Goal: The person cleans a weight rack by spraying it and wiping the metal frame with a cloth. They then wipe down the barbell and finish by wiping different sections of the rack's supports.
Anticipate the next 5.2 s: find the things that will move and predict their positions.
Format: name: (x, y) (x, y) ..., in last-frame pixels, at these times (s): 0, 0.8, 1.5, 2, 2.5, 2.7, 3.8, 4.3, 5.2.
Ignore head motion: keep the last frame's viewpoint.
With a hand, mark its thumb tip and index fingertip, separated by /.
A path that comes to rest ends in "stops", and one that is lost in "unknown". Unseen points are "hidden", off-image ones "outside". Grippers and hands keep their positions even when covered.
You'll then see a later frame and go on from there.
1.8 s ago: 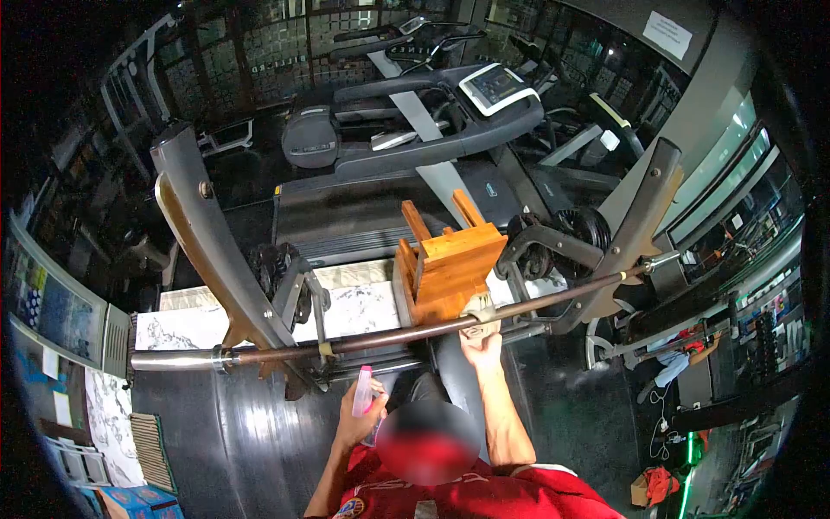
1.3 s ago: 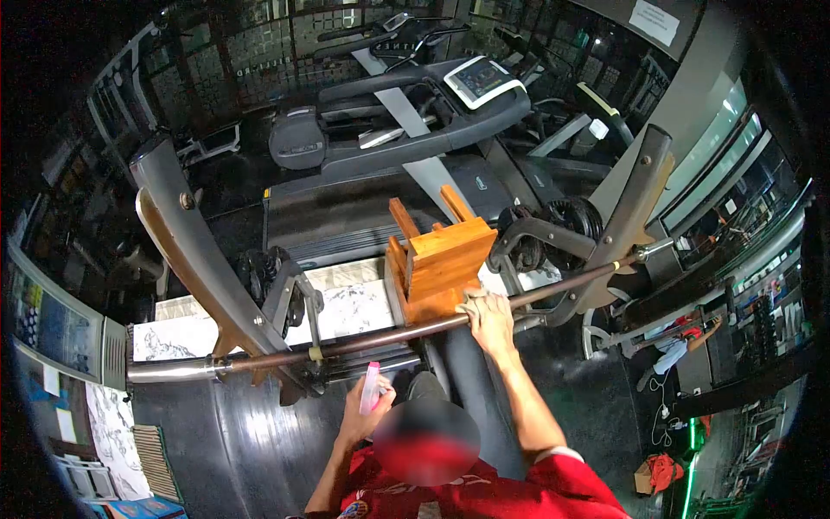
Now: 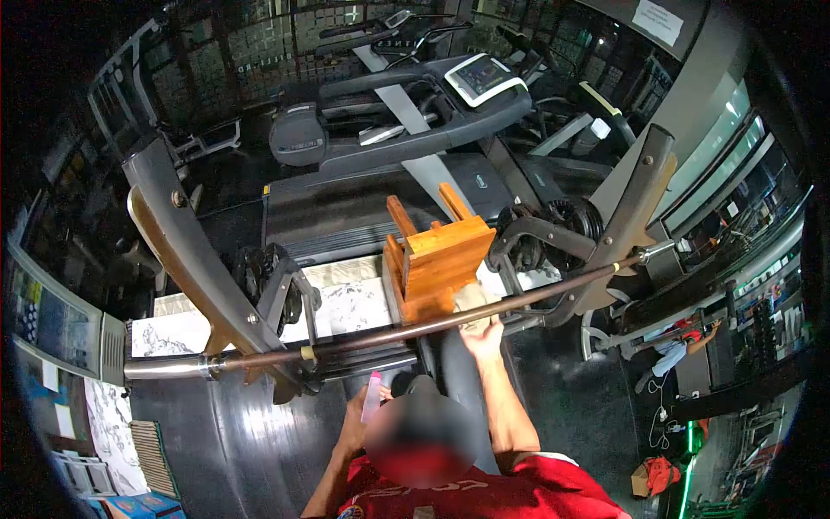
pink spray bottle: (372, 400) (376, 393) (358, 397) (358, 394) (358, 402) (359, 405) (353, 408) (359, 408) (382, 417)
beige cleaning cloth: (472, 309) (461, 313) (470, 312) (436, 336) (462, 338) (471, 311) (402, 327) (469, 305) (430, 326)
left hand: (391, 404)/(387, 398) (395, 394)/(390, 388) (379, 400)/(374, 395) (380, 398)/(373, 392) (380, 404)/(373, 397) (379, 407)/(372, 400) (373, 407)/(366, 402) (379, 407)/(372, 402) (401, 411)/(395, 407)
right hand: (494, 308)/(482, 295) (477, 308)/(480, 303) (475, 330)/(474, 317) (438, 348)/(439, 339) (475, 331)/(459, 322) (488, 311)/(477, 300) (404, 342)/(401, 330) (464, 322)/(467, 309) (431, 346)/(434, 333)

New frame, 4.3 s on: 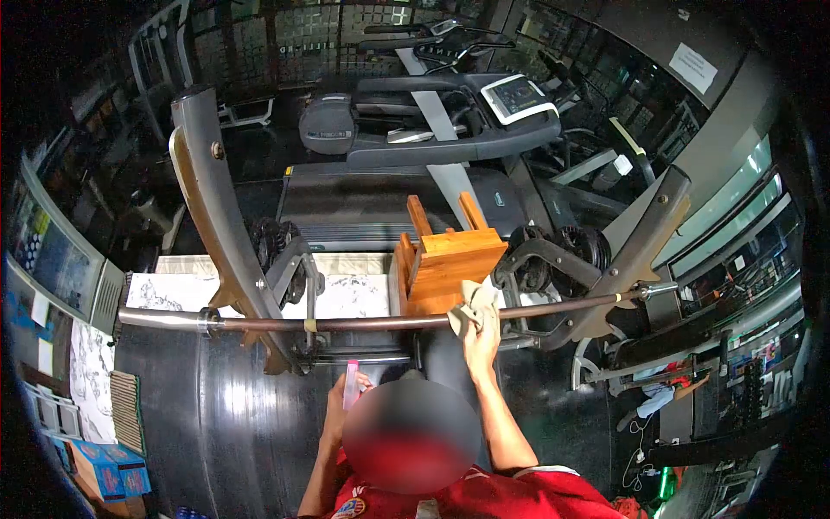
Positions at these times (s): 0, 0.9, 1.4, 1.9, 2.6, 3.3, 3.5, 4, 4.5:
pink spray bottle: (351, 388) (373, 400) (370, 398) (366, 397) (370, 392) (388, 378) (391, 372) (382, 378) (436, 378)
beige cleaning cloth: (475, 306) (434, 320) (473, 308) (470, 305) (473, 315) (461, 310) (461, 311) (456, 313) (443, 316)
left hand: (372, 390)/(366, 384) (393, 396)/(388, 392) (390, 396)/(386, 389) (387, 395)/(383, 386) (387, 391)/(382, 383) (405, 380)/(403, 372) (409, 376)/(407, 367) (401, 378)/(398, 372) (450, 374)/(446, 369)
right hand: (467, 322)/(472, 310) (432, 340)/(437, 327) (465, 320)/(473, 306) (474, 318)/(479, 305) (472, 325)/(477, 313) (459, 329)/(463, 315) (460, 328)/(465, 314) (455, 334)/(458, 317) (451, 326)/(449, 311)

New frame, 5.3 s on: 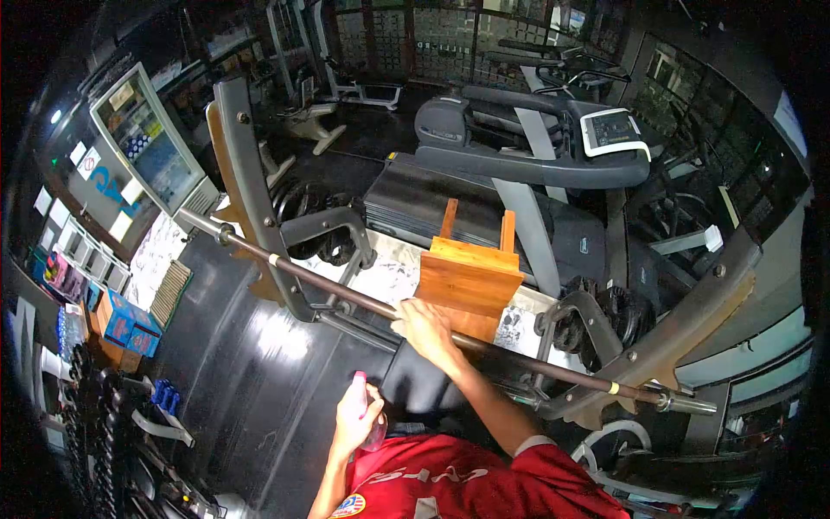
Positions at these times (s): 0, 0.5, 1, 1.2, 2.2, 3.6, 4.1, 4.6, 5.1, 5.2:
pink spray bottle: (364, 410) (390, 433) (421, 421) (400, 420) (399, 404) (412, 446) (431, 421) (433, 395) (460, 403) (470, 406)
beige cleaning cloth: (405, 315) (464, 341) (462, 339) (466, 344) (465, 363) (467, 335) (486, 349) (467, 338) (473, 390) (480, 380)
left hand: (381, 399)/(376, 394) (404, 420)/(397, 412) (439, 408)/(432, 401) (418, 408)/(412, 401) (414, 390)/(409, 384) (429, 440)/(426, 432) (450, 415)/(448, 409) (450, 391)/(447, 384) (477, 400)/(463, 367) (483, 405)/(474, 376)
right hand: (400, 326)/(405, 310) (470, 349)/(470, 332) (467, 341)/(469, 325) (469, 326)/(455, 335) (469, 385)/(463, 373) (476, 331)/(478, 329) (491, 352)/(497, 334) (476, 358)/(474, 345) (488, 376)/(470, 372) (498, 364)/(475, 362)

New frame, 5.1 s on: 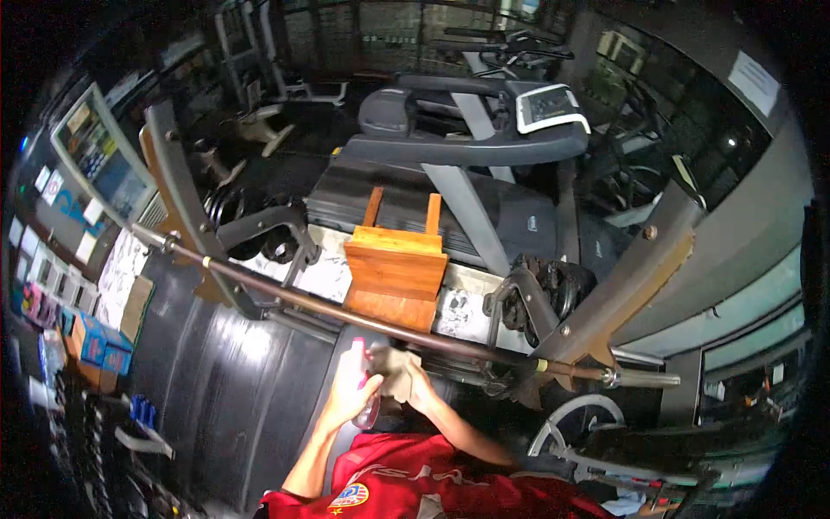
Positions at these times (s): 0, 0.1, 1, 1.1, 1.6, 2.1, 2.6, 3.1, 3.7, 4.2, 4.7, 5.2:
pink spray bottle: (363, 383) (374, 386) (399, 419) (402, 416) (419, 415) (453, 413) (437, 413) (379, 420) (381, 411) (379, 405) (386, 393) (364, 402)
beige cleaning cloth: (393, 372) (399, 362) (465, 399) (477, 402) (499, 419) (513, 427) (498, 394) (402, 322) (509, 353) (513, 358) (422, 359) (447, 361)
left hand: (379, 379)/(363, 348) (387, 385)/(375, 356) (417, 404)/(413, 398) (420, 402)/(415, 396) (439, 407)/(432, 406) (474, 414)/(468, 410) (453, 418)/(453, 410) (395, 414)/(394, 409) (399, 410)/(398, 403) (397, 403)/(396, 392) (403, 399)/(401, 391) (378, 403)/(378, 391)
right hand: (406, 357)/(389, 354) (415, 345)/(393, 345) (482, 386)/(461, 383) (497, 395)/(479, 394) (517, 420)/(504, 413) (528, 432)/(517, 425) (505, 411)/(507, 397) (411, 341)/(401, 323) (497, 367)/(498, 349) (507, 376)/(508, 361) (431, 383)/(427, 367) (469, 354)/(443, 344)

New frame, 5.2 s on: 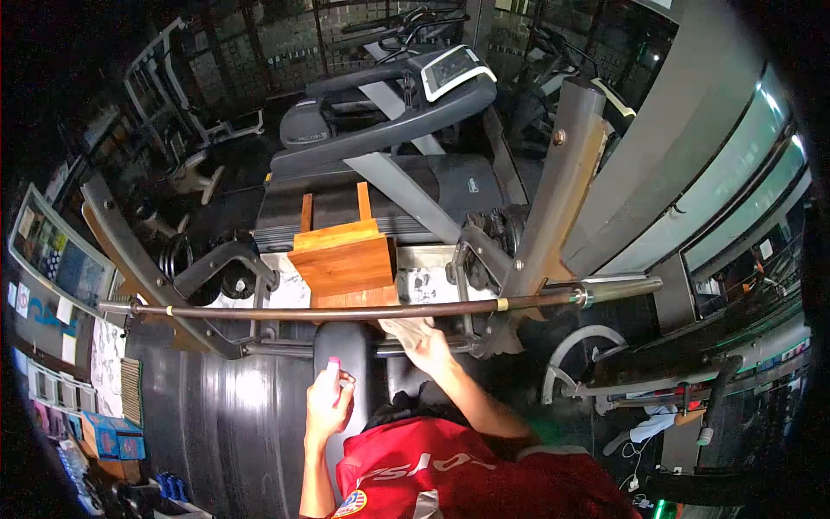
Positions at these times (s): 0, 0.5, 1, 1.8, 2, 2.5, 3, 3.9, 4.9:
pink spray bottle: (335, 389) (338, 385) (354, 394) (347, 398) (346, 402) (357, 398) (378, 387) (377, 382) (390, 377)
beige cleaning cloth: (407, 330) (490, 323) (483, 301) (478, 298) (457, 312) (398, 302) (456, 305) (470, 348) (496, 290)
left hand: (348, 386)/(344, 374) (352, 380)/(350, 374) (368, 390)/(365, 381) (361, 393)/(358, 386) (361, 394)/(357, 388) (372, 389)/(368, 381) (391, 386)/(390, 378) (390, 381)/(390, 374) (403, 378)/(403, 367)
right hand: (425, 315)/(398, 314) (509, 317)/(493, 308) (472, 325)/(481, 307) (476, 294)/(480, 284) (440, 295)/(444, 295) (418, 315)/(405, 304) (463, 322)/(457, 310) (482, 343)/(479, 337) (501, 303)/(504, 291)

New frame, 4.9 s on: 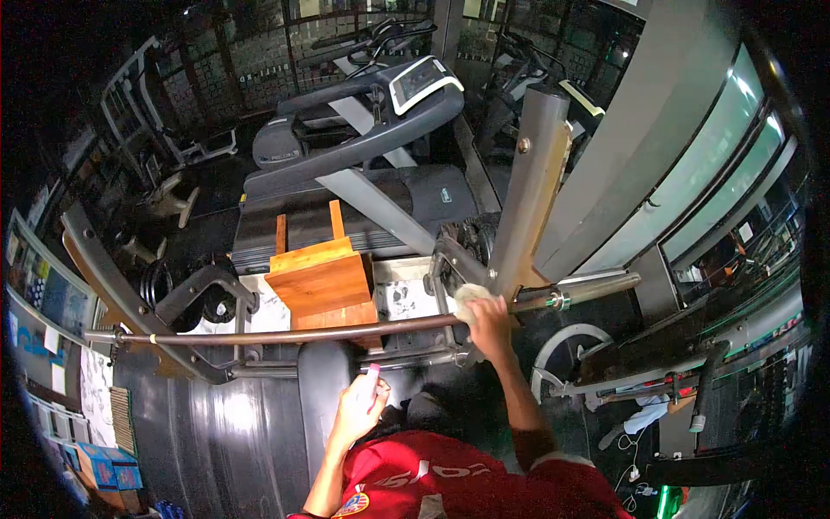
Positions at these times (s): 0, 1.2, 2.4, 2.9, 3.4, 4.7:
pink spray bottle: (371, 394) (358, 398) (359, 400) (365, 398) (387, 382) (448, 406)
beige cleaning cloth: (471, 301) (457, 340) (461, 302) (460, 328) (485, 302) (523, 308)
left hand: (384, 395)/(383, 384) (372, 394)/(369, 389) (372, 398)/(370, 392) (380, 397)/(378, 390) (402, 382)/(400, 372) (460, 400)/(454, 385)
right hand: (476, 314)/(479, 301) (470, 330)/(456, 328) (458, 306)/(468, 301) (456, 345)/(459, 333) (484, 310)/(488, 302) (521, 319)/(519, 308)

